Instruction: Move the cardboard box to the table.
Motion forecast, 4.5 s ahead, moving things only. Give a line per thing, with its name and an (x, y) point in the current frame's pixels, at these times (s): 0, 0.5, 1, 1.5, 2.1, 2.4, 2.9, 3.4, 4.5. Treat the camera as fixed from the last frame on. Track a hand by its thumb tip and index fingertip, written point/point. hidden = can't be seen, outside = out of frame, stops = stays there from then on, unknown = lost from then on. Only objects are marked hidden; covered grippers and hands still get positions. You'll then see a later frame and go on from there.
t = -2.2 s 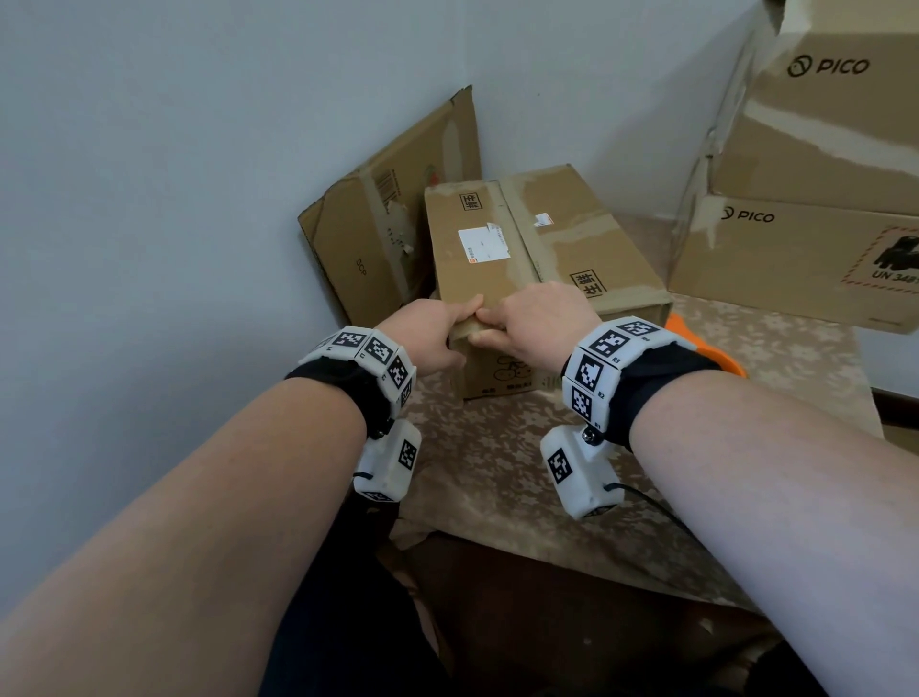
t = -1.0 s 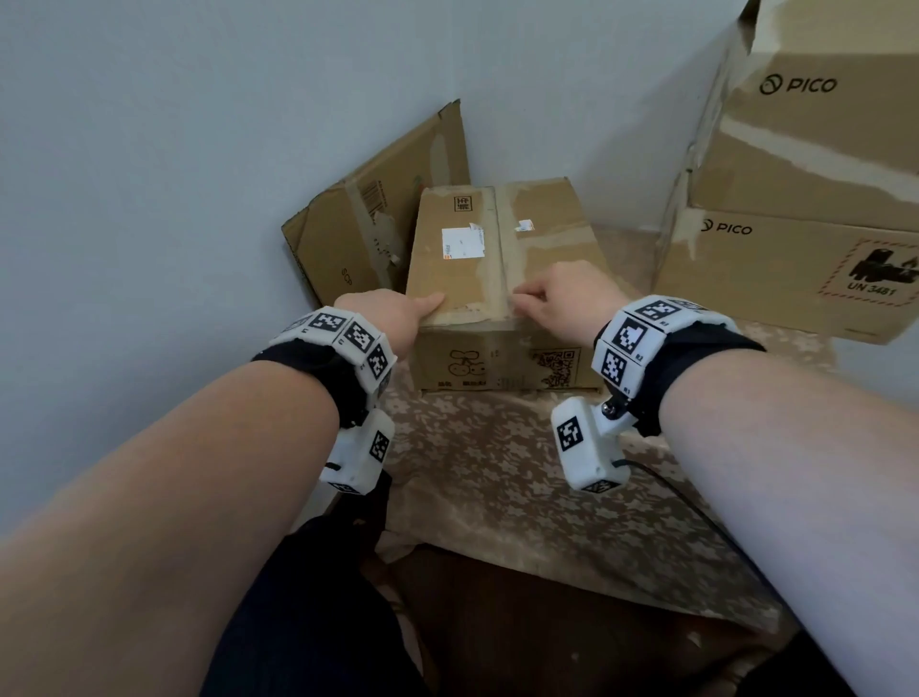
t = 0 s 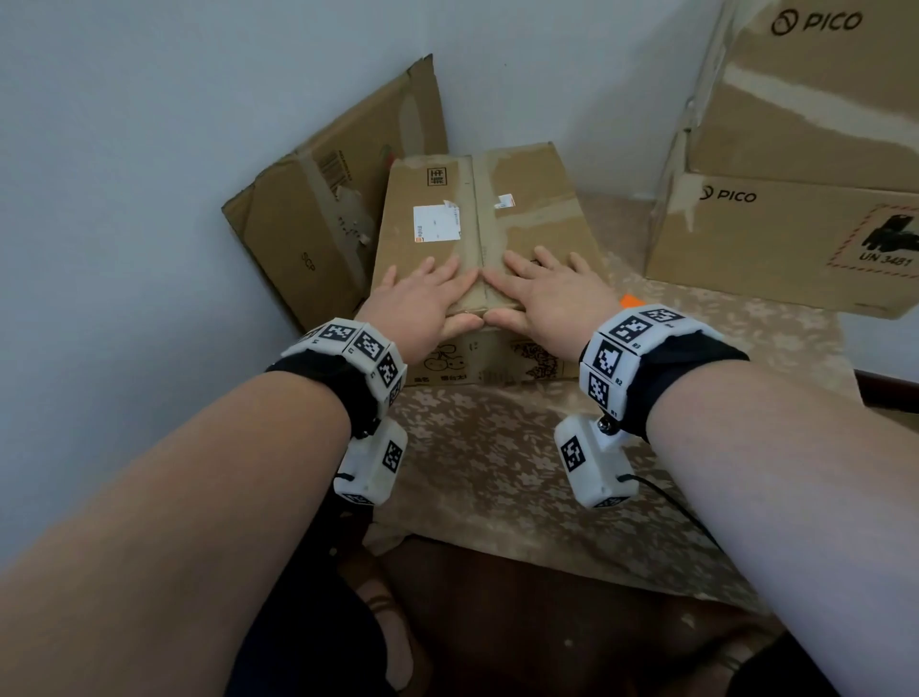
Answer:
left hand: (482, 315)/(476, 264) (479, 341)/(475, 261) (515, 310)/(474, 264) (517, 344)/(473, 266) (562, 312)/(506, 250) (566, 316)/(508, 252) (566, 307)/(507, 253) (543, 341)/(512, 257) (402, 329)/(407, 272)
right hand: (483, 309)/(481, 262) (489, 332)/(481, 261) (520, 312)/(518, 262) (533, 343)/(523, 263) (570, 320)/(560, 262) (569, 312)/(560, 260) (576, 317)/(561, 262) (565, 332)/(560, 259) (404, 323)/(448, 266)

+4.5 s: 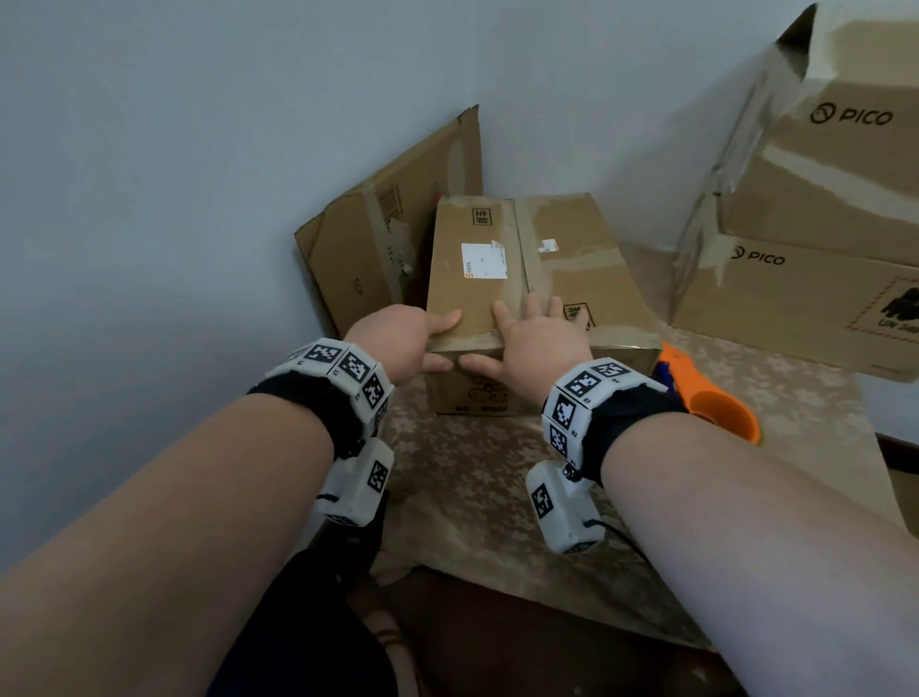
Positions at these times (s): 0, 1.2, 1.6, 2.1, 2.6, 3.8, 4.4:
taped cardboard box with white label: (534, 290) (534, 295) (543, 301) (541, 303) (608, 314) (601, 311) (560, 333)
orange and blue tape dispenser: (707, 397) (707, 397) (707, 397) (707, 404) (829, 424) (859, 395) (859, 395)
left hand: (452, 359)/(458, 305) (427, 354)/(458, 308) (430, 347)/(445, 308) (437, 347)/(441, 331) (600, 387)/(586, 384) (463, 313)/(458, 271) (416, 357)/(398, 327)
right hand: (458, 354)/(498, 302) (608, 350)/(594, 308) (674, 344)/(634, 312) (691, 423)/(701, 427) (762, 419)/(765, 417) (703, 346)/(726, 401) (684, 361)/(700, 392)

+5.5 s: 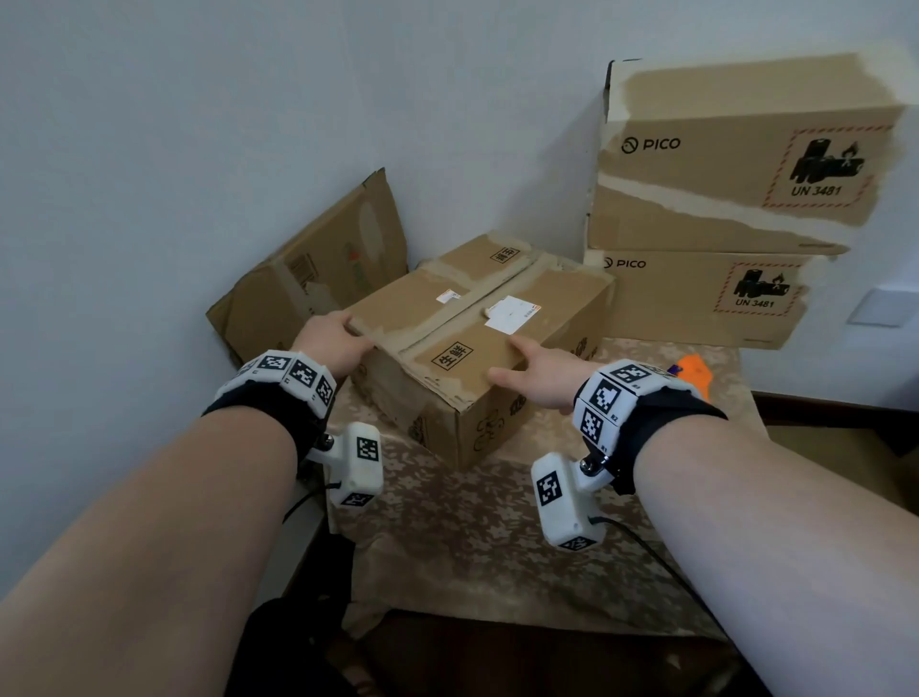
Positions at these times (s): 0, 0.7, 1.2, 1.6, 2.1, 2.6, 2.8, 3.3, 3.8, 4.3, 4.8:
taped cardboard box with white label: (474, 338) (461, 345) (480, 358) (483, 355) (486, 348) (486, 345) (489, 346) (453, 347) stops
orange and blue tape dispenser: (692, 377) (692, 377) (692, 377) (692, 377) (681, 397) (679, 401) (674, 355) (590, 333) (540, 359) (558, 351) (548, 377)
left hand: (372, 334)/(355, 316) (384, 359)/(350, 324) (432, 417)/(381, 365) (515, 418)/(485, 346) (583, 405)/(548, 341) (580, 402)/(543, 341) (571, 381)/(537, 349) (462, 278)/(495, 326) (426, 321)/(435, 334) (328, 324)/(333, 334) (357, 366)/(358, 392)
right hand: (488, 366)/(511, 331) (508, 358)/(511, 330) (507, 372)/(536, 327) (586, 338)/(589, 343) (625, 418)/(662, 440) (669, 370)/(664, 379) (659, 315)/(649, 326) (603, 267)/(586, 311) (541, 299)/(536, 329) (565, 281)/(561, 306) (546, 313)/(570, 333)

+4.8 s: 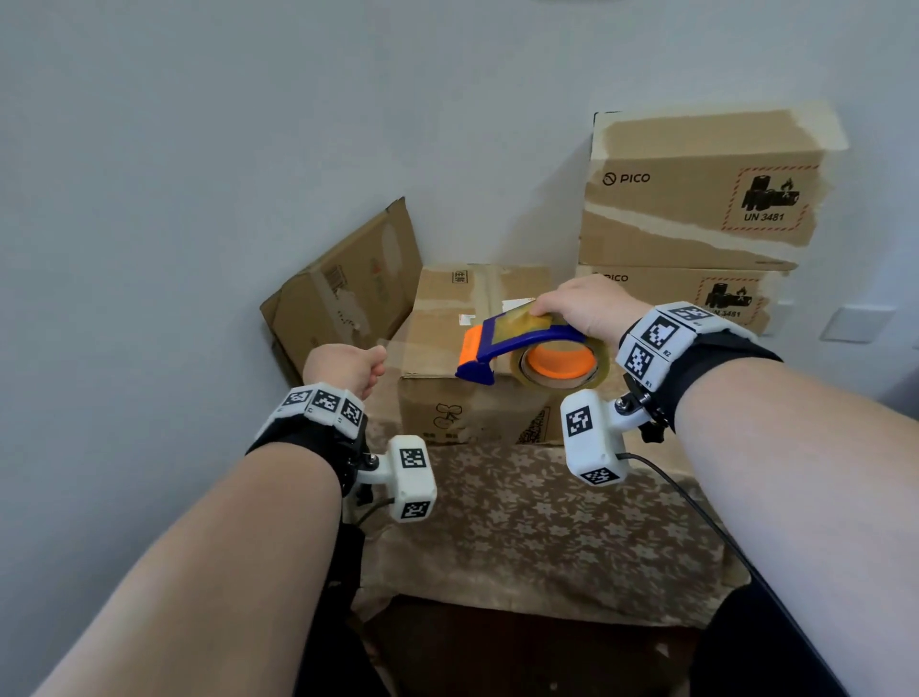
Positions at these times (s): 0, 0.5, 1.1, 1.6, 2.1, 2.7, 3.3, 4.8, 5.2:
orange and blue tape dispenser: (534, 349) (525, 347) (524, 352) (515, 348) (505, 350) (483, 359) (453, 371) (430, 390) (431, 388)
left hand: (382, 349)/(382, 369) (392, 373)/(393, 396) (389, 372)/(391, 395) (378, 352)/(382, 382) (372, 361)/(380, 390) (377, 380)/(384, 411) (376, 387)/(387, 409) (393, 392)/(384, 390) (380, 400)/(385, 395)
right hand: (534, 304)/(552, 318) (509, 305)/(547, 317) (512, 309)/(550, 324) (519, 294)/(525, 303) (511, 297)/(518, 311) (504, 310)/(482, 319) (477, 383)/(421, 351) (466, 404)/(403, 376) (466, 402)/(404, 374)

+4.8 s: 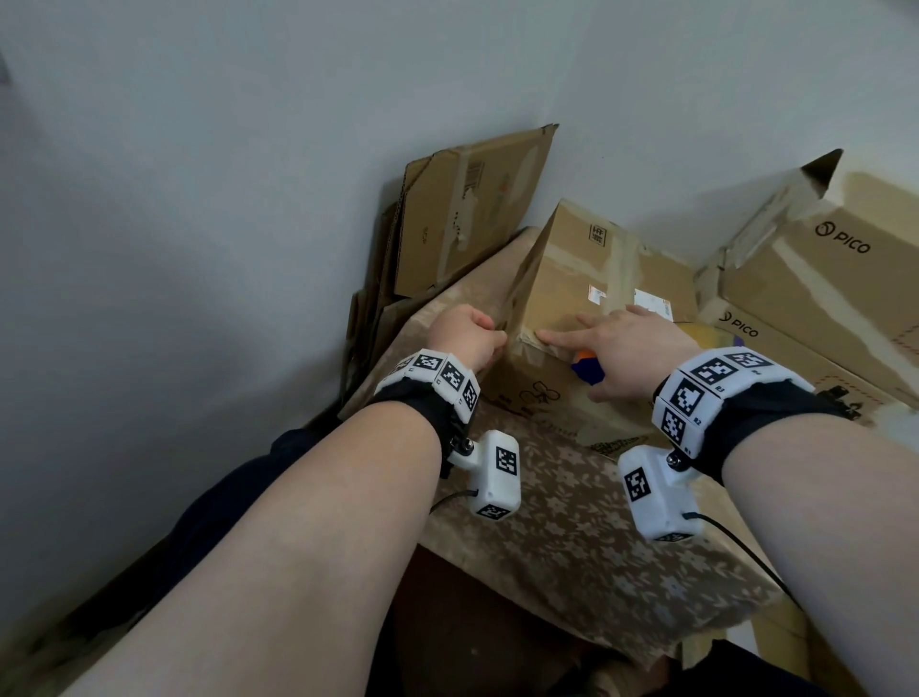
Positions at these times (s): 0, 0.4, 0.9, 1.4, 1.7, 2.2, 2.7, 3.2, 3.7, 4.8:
taped cardboard box with white label: (589, 309) (589, 309) (584, 310) (599, 311) (610, 308) (614, 309) (621, 318) (626, 320) (615, 314) (581, 294)
orange and blue tape dispenser: (596, 362) (596, 360) (598, 357) (620, 346) (649, 334) (656, 340) (718, 371) (734, 389) (716, 387) (708, 385)
left hand: (505, 332)/(498, 325) (491, 334)/(491, 329) (532, 303)/(519, 329) (523, 345)/(560, 318) (518, 306)/(537, 304) (543, 335)/(566, 303) (560, 360)/(578, 301) (580, 383)/(598, 319) (619, 397)/(633, 339) (556, 350)/(580, 309)
right hand: (585, 386)/(532, 323) (585, 383)/(532, 321) (589, 375)/(538, 315) (600, 380)/(594, 317) (635, 348)/(664, 277) (691, 296)/(672, 327) (734, 332)/(752, 358) (745, 356)/(757, 378) (740, 349)/(726, 370) (722, 356)/(721, 372)

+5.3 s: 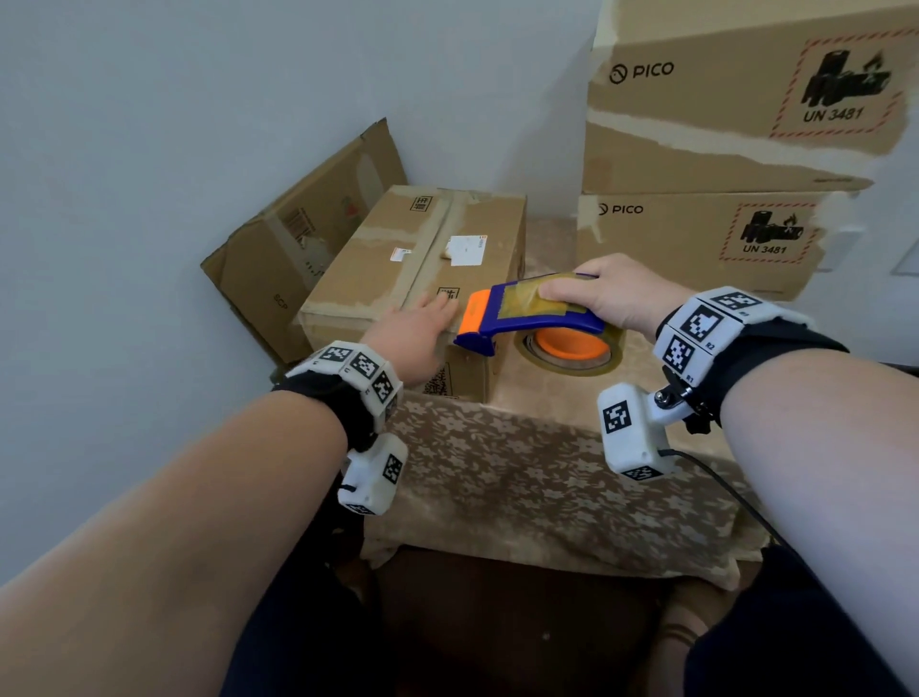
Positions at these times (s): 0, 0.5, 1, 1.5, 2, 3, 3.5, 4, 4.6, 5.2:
taped cardboard box with white label: (419, 276) (429, 277) (439, 273) (441, 275) (440, 274) (443, 278) (443, 270) (437, 270) stops
orange and blue tape dispenser: (543, 320) (552, 328) (613, 339) (583, 352) (587, 349) (643, 339) (598, 371) (564, 361) (561, 347) (614, 326)
left hand: (441, 353)/(459, 293) (470, 383)/(474, 297) (472, 380)/(473, 296) (483, 325)/(467, 301) (490, 320)/(465, 296) (482, 309)/(458, 296) (494, 324)/(465, 288) (493, 342)/(469, 282) (489, 346)/(469, 284) (482, 359)/(467, 284)
right hand: (534, 286)/(556, 310) (547, 292)/(562, 320) (606, 302)/(633, 329) (568, 314)/(611, 342) (568, 308)/(608, 334) (632, 290)/(652, 316) (579, 326)/(617, 354) (544, 315)/(586, 329) (553, 308)/(572, 306) (615, 325)/(635, 332)

